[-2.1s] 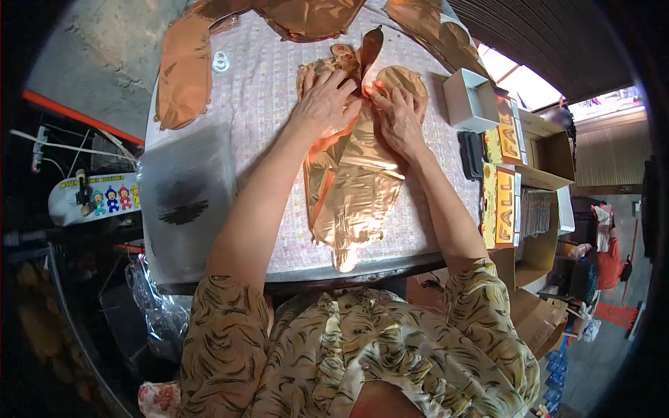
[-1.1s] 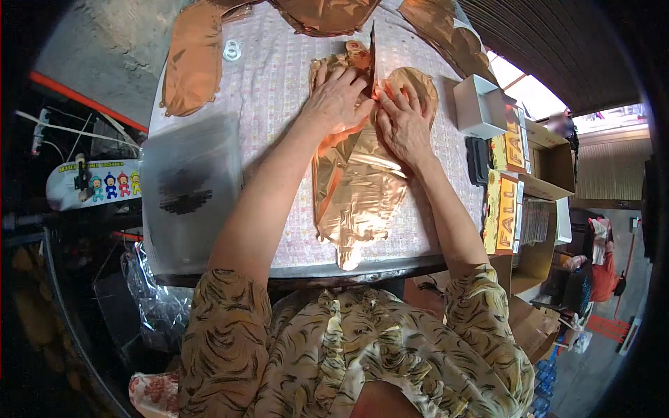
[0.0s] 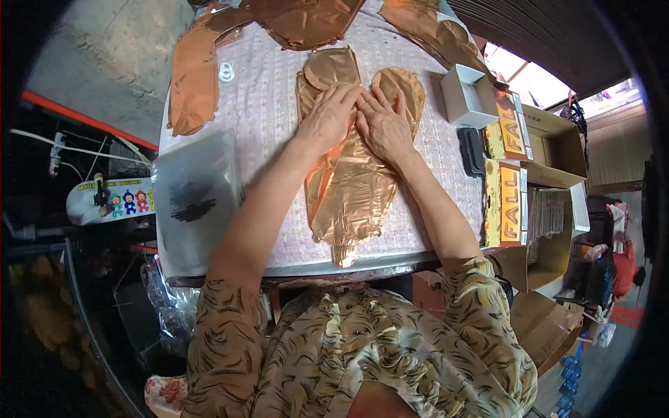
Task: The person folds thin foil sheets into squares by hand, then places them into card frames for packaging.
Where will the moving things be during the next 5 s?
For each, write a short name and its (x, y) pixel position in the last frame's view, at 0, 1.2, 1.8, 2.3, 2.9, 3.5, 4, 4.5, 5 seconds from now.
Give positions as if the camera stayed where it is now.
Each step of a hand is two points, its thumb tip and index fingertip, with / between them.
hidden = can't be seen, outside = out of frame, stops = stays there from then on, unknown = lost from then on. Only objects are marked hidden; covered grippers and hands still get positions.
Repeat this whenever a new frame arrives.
left hand: (348, 108)/(358, 86) (348, 109)/(351, 93) (348, 111)/(350, 97) (348, 109)/(348, 95) (344, 113)/(350, 93) (351, 109)/(354, 93) stops
right hand: (359, 115)/(357, 92) (370, 113)/(361, 94) (357, 68)/(350, 55) (356, 92)/(355, 66) (307, 99)/(310, 47) (377, 134)/(370, 117) (336, 250)/(318, 230) (408, 112)/(428, 115) (385, 101)/(394, 84)

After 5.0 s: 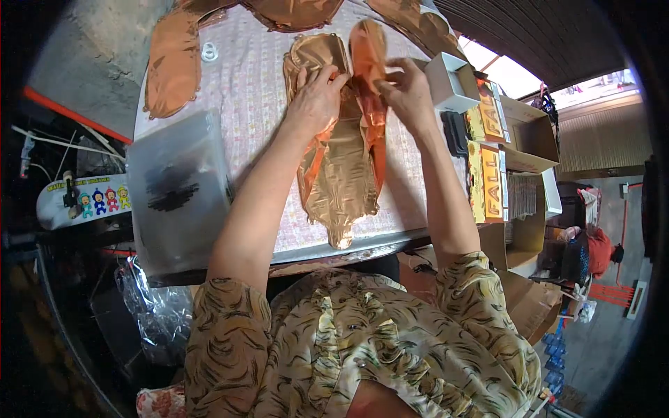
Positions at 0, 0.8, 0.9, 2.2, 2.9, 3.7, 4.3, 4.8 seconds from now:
copper foil balloon sheet: (339, 136) (332, 141) (332, 139) (328, 138) (329, 141) (328, 143) (330, 146) (332, 151)
left hand: (336, 92)/(345, 74) (337, 95)/(338, 67) (338, 93)/(340, 66) (356, 72)/(348, 66) stops
right hand: (377, 82)/(385, 66) (345, 112)/(353, 86) (342, 111)/(351, 86) (336, 113)/(346, 86) (358, 121)/(368, 101) (359, 164)/(367, 129) (335, 197)/(346, 165) (349, 218)/(372, 178)

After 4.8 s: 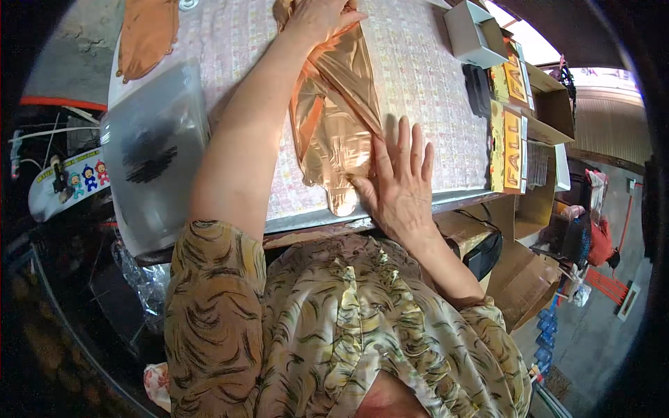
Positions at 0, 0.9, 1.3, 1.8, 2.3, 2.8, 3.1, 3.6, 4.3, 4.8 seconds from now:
copper foil balloon sheet: (334, 99) (328, 81) (327, 81) (326, 79) (324, 77) (326, 77) (326, 76) (336, 76) (331, 86) (334, 83)
left hand: (364, 15)/(355, 3) (362, 16)/(354, 1) (361, 16)/outside (359, 7)/outside (353, 11)/outside stops
right hand: (354, 179)/(383, 132) (308, 81)/(349, 41) (308, 89)/(338, 46) (306, 90)/(331, 47) (307, 91)/(331, 44) (308, 90)/(332, 44) (307, 93)/(323, 46) (305, 158)/(296, 105) (368, 68)/(354, 38) (400, 197)/(376, 175)

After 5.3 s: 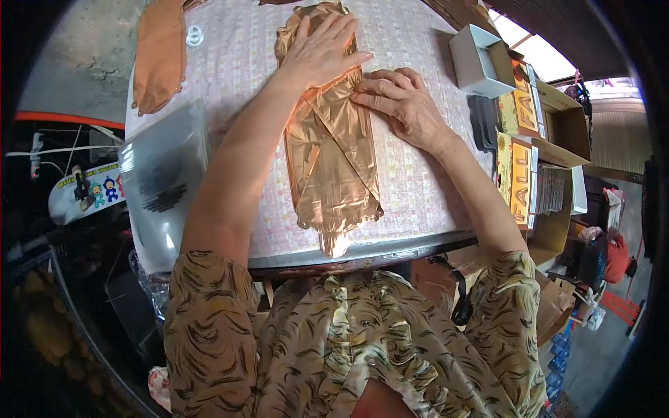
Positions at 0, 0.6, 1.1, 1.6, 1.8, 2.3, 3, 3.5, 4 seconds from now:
copper foil balloon sheet: (330, 123) (329, 122) (328, 129) (304, 74) (320, 55) (320, 56) (318, 61) stops
left hand: (367, 58)/(353, 18) (267, 124)/(289, 102) (314, 133)/(333, 102) (277, 101)/(288, 79) (299, 63)/(306, 78) (292, 45)/(310, 80) (294, 102)/(280, 110) (292, 106)/(275, 116) (295, 115)/(285, 118)
right hand: (381, 107)/(353, 94) (380, 110)/(352, 98) (386, 108)/(356, 98) (362, 103)/(360, 95) (361, 101)/(361, 94) (359, 104)/(363, 99) (356, 99)/(363, 85) (355, 102)/(365, 88) (360, 99)/(367, 92)

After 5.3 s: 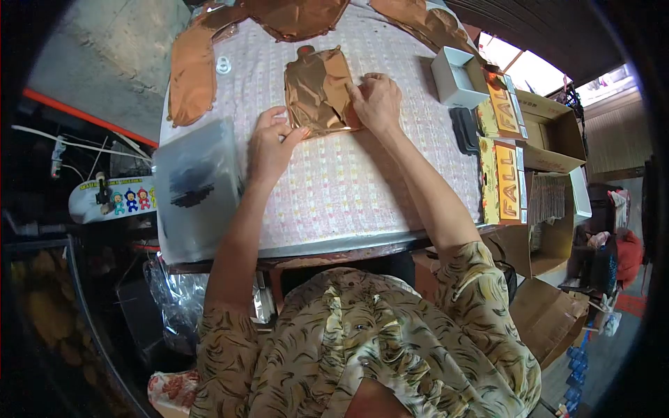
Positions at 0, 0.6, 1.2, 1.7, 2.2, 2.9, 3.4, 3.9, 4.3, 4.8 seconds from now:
copper foil balloon sheet: (321, 92) (320, 94) (318, 94) (318, 94) (321, 95) (324, 94) (311, 58) (364, 151) (367, 149) (360, 148)
left hand: (302, 131)/(293, 137) (302, 132)/(294, 138) (300, 131)/(295, 136) (314, 123)/(301, 91) (330, 132)/(309, 95) (328, 129)/(308, 93) (288, 110)/(250, 82) (334, 130)/(344, 108) (341, 108)/(350, 91) (320, 100)/(323, 91)
right hand: (348, 87)/(361, 88) (348, 86)/(359, 76) (329, 88)/(341, 63) (328, 90)/(342, 65) (332, 71)/(345, 50) (338, 61)/(349, 57) (349, 51)/(352, 51) (397, 187)/(394, 175) (401, 173)/(403, 130) (368, 124)/(381, 96)

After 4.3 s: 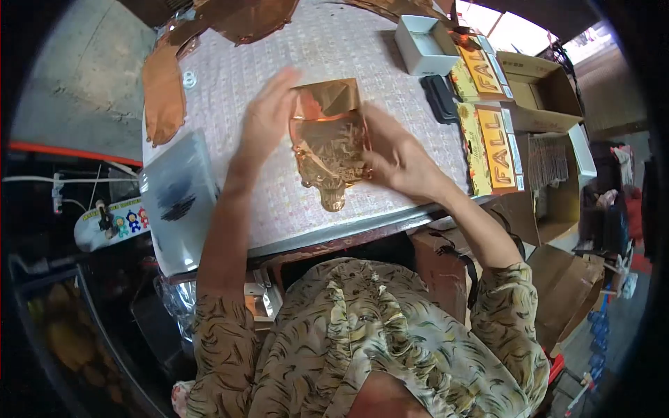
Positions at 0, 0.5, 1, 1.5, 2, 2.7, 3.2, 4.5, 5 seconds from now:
left hand: (297, 99)/(304, 80) (282, 94)/(284, 85) (286, 92)/(287, 91) (285, 90)/(286, 89) (283, 90)/(286, 90) (293, 87)/(282, 87) (280, 93)/(281, 86) (319, 124)/(318, 90) (322, 129)/(320, 90)
right hand: (368, 154)/(363, 109) (333, 109)/(341, 78) unknown

